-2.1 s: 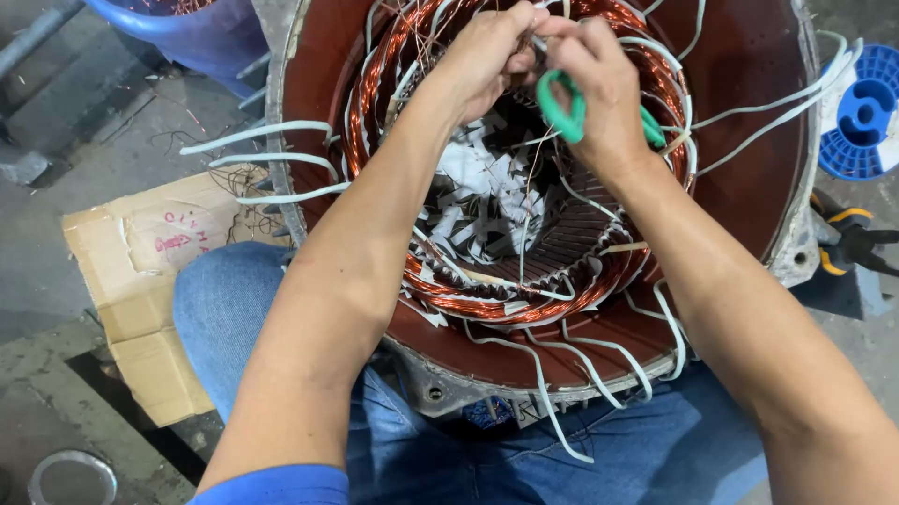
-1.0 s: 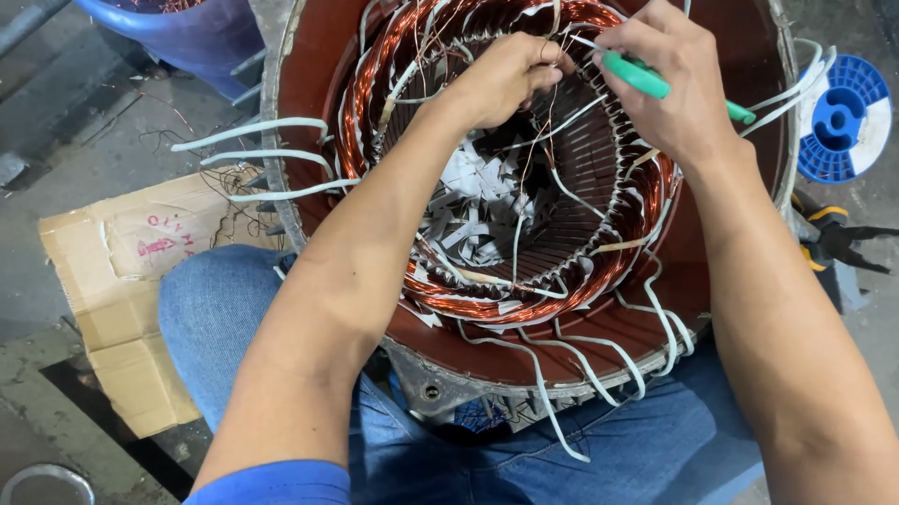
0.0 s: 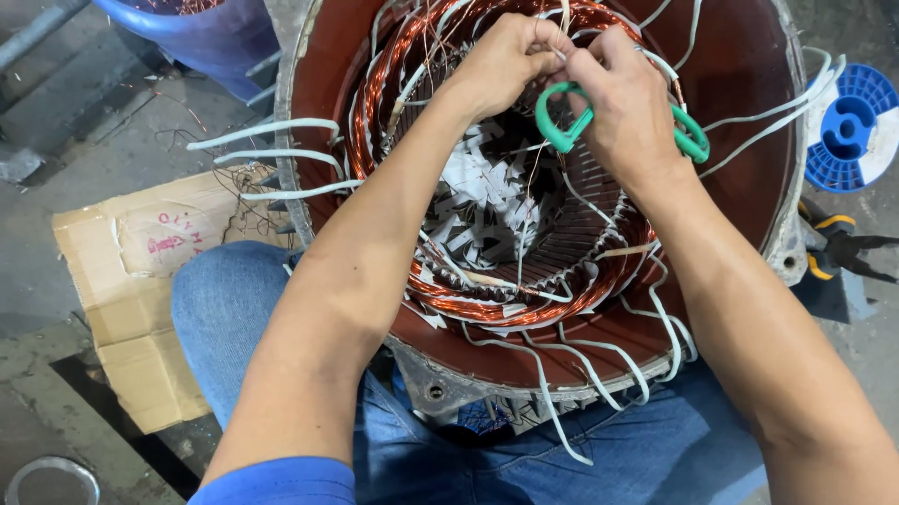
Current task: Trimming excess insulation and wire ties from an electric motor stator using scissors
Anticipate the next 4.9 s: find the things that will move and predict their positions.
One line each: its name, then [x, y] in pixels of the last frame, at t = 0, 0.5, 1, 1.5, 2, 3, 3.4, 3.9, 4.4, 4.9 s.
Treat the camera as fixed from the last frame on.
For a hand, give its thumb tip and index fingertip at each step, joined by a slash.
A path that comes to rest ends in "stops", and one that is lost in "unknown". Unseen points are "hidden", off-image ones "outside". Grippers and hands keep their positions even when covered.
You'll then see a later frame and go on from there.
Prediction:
green-handled scissors: [597, 109] [631, 81] [591, 103] [599, 107] [671, 80] [728, 69] [631, 98] [599, 109] [604, 104] [618, 99]
left hand: [556, 66]/[577, 63] [544, 2]/[582, 21] outside/[582, 22] outside/[593, 32] [592, 44]/[587, 25] [575, 17]/[560, 64] [575, 24]/[583, 48] [570, 15]/[581, 43] [566, 10]/[583, 46] [539, 9]/[530, 86]
right hand: [571, 90]/[572, 71] [635, 8]/outside [568, 50]/[571, 49] [576, 58]/[572, 52] [630, 29]/[623, 19] [682, 11]/[672, 14] [607, 77]/[574, 40] [578, 99]/[560, 71] [578, 83]/[582, 68] [626, 44]/[635, 29]

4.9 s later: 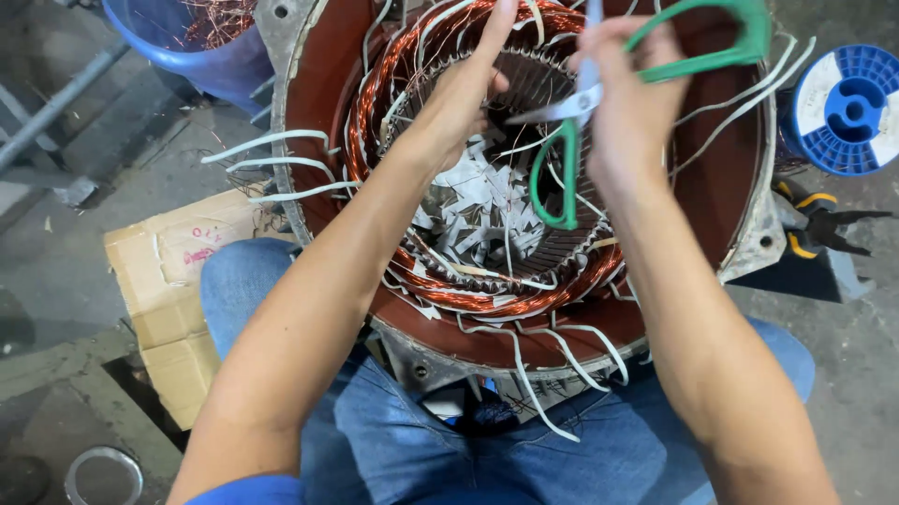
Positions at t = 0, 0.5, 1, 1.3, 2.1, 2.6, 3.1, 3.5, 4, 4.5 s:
green-handled scissors: [590, 98] [554, 138] [577, 139] [554, 143] [554, 143] [544, 144] [556, 138] [547, 140] [694, 86] [627, 130]
left hand: [501, 20]/[510, 91] [469, 36]/[510, 53] [439, 39]/[523, 61] [442, 43]/[520, 65] [447, 48]/[521, 59] [463, 50]/[520, 58] [472, 46]/[528, 56] [475, 44]/[531, 59] [539, 65]/[543, 66] [518, 81]/[536, 120]
right hand: [593, 46]/[600, 33] [544, 94]/[542, 89] [573, 114]/[567, 106] [545, 114]/[538, 113] [544, 107]/[541, 108] [536, 112]/[532, 109] [555, 105]/[551, 100] [530, 102]/[528, 105] [719, 23]/[722, 9] [598, 106]/[601, 50]

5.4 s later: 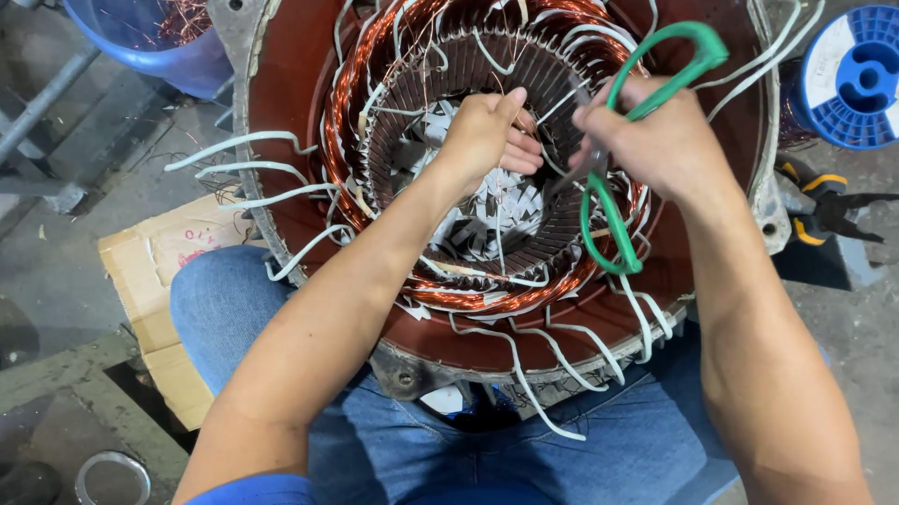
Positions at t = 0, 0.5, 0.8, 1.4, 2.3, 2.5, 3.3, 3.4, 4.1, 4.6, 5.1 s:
green-handled scissors: [604, 151] [689, 80] [641, 138] [623, 123] [698, 132] [607, 198] [589, 201] [583, 207] [597, 196] [645, 175] [676, 154]
left hand: [518, 93]/[530, 127] [548, 112]/[563, 118] [548, 107]/[560, 134] [535, 114]/[545, 147] [533, 115]/[561, 169] [550, 123]/[570, 147] [555, 115]/[583, 128] [559, 121]/[583, 135] [571, 119]/[585, 136] [561, 104]/[584, 139] [558, 111]/[584, 96]
right hand: [585, 119]/[586, 129] [700, 21]/[724, 13] [585, 116]/[584, 106] [596, 134]/[591, 132] [745, 33]/[761, 36] [585, 165]/[580, 160] [558, 181]/[555, 182] [567, 178]/[552, 146] [564, 175]/[566, 173] [617, 135]/[613, 133] [628, 120]/[611, 114]

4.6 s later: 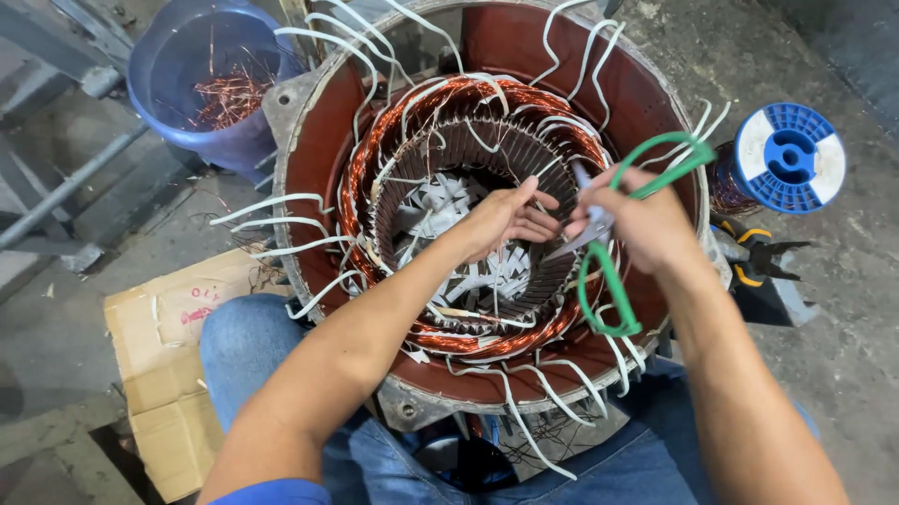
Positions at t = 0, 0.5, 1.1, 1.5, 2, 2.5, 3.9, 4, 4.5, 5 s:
green-handled scissors: [604, 227] [623, 208] [612, 204] [687, 225] [556, 259] [569, 255] [588, 245] [624, 225] [622, 247] [562, 249]
left hand: [534, 175]/[556, 203] [531, 180]/[550, 168] [540, 190]/[561, 187] [534, 175]/[560, 215] [537, 174]/[551, 198] [540, 176]/[552, 208] [545, 177]/[560, 194] [544, 176]/[557, 199] [549, 182]/[559, 201] [538, 176]/[543, 180]
right hand: [578, 197]/[576, 196] [583, 184]/[570, 180] [567, 189]/[563, 179] [678, 164]/[689, 160] [548, 212]/[541, 213] [562, 205]/[556, 205] [585, 187]/[577, 183] [619, 170]/[612, 169] [589, 200]/[583, 204] [562, 203]/[558, 199]

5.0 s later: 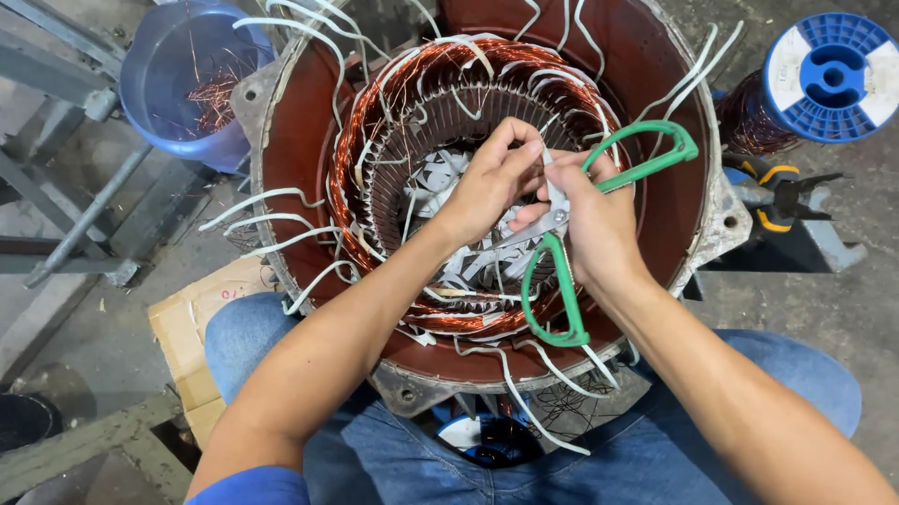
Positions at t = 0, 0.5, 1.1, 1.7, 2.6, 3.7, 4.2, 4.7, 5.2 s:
green-handled scissors: [562, 216] [609, 198] [703, 162] [604, 167] [654, 160] [556, 217] [555, 209] [606, 121] [570, 156]
left hand: [531, 141]/[538, 144] [550, 150]/[553, 154] [559, 154]/[562, 151] [537, 146]/[547, 135] [525, 144]/[542, 154] [443, 146]/[501, 163] [444, 147]/[503, 163] [520, 173]/[530, 173] [527, 176]/[536, 166]
right hand: [557, 166]/[554, 163] [605, 134]/[604, 130] [736, 71]/[721, 70] [568, 135]/[546, 123] [614, 143]/[588, 112] [536, 203]/[523, 198] [529, 190]/[525, 187] [571, 126]/[535, 107] [544, 168]/[521, 168]

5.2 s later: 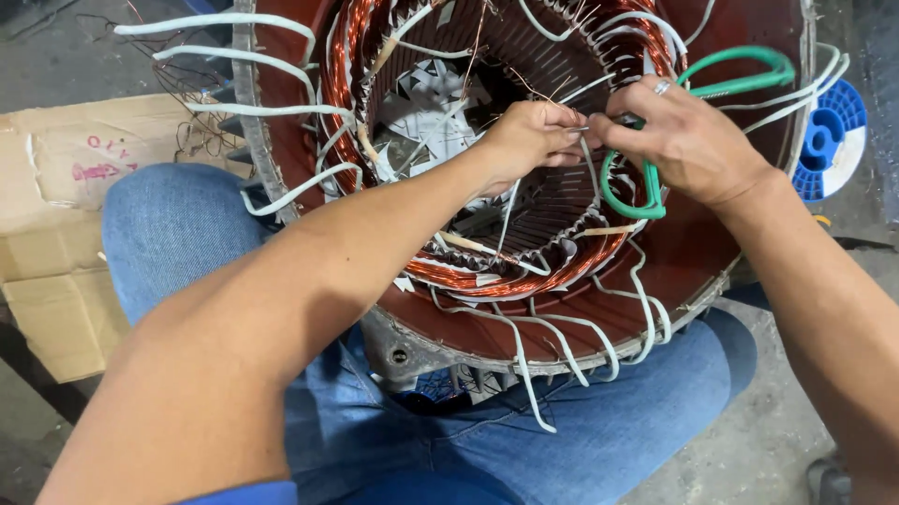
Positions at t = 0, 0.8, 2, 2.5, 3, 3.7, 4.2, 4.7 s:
green-handled scissors: [657, 133] [656, 147] [667, 142] [661, 140] [652, 149] [652, 156] [656, 156] [651, 164]
left hand: [578, 137]/[587, 129] [582, 149]/[597, 147] [582, 150]/[599, 145] [577, 149]/[595, 137] [581, 145]/[597, 134] [578, 133]/[595, 119] stops
right hand: [620, 136]/[595, 126] [618, 156]/[602, 142] [636, 151]/[618, 132] [629, 144]/[618, 132] [625, 144]/[616, 136] [629, 136]/[619, 125] [630, 139]/[622, 125] [622, 151]/[613, 140]

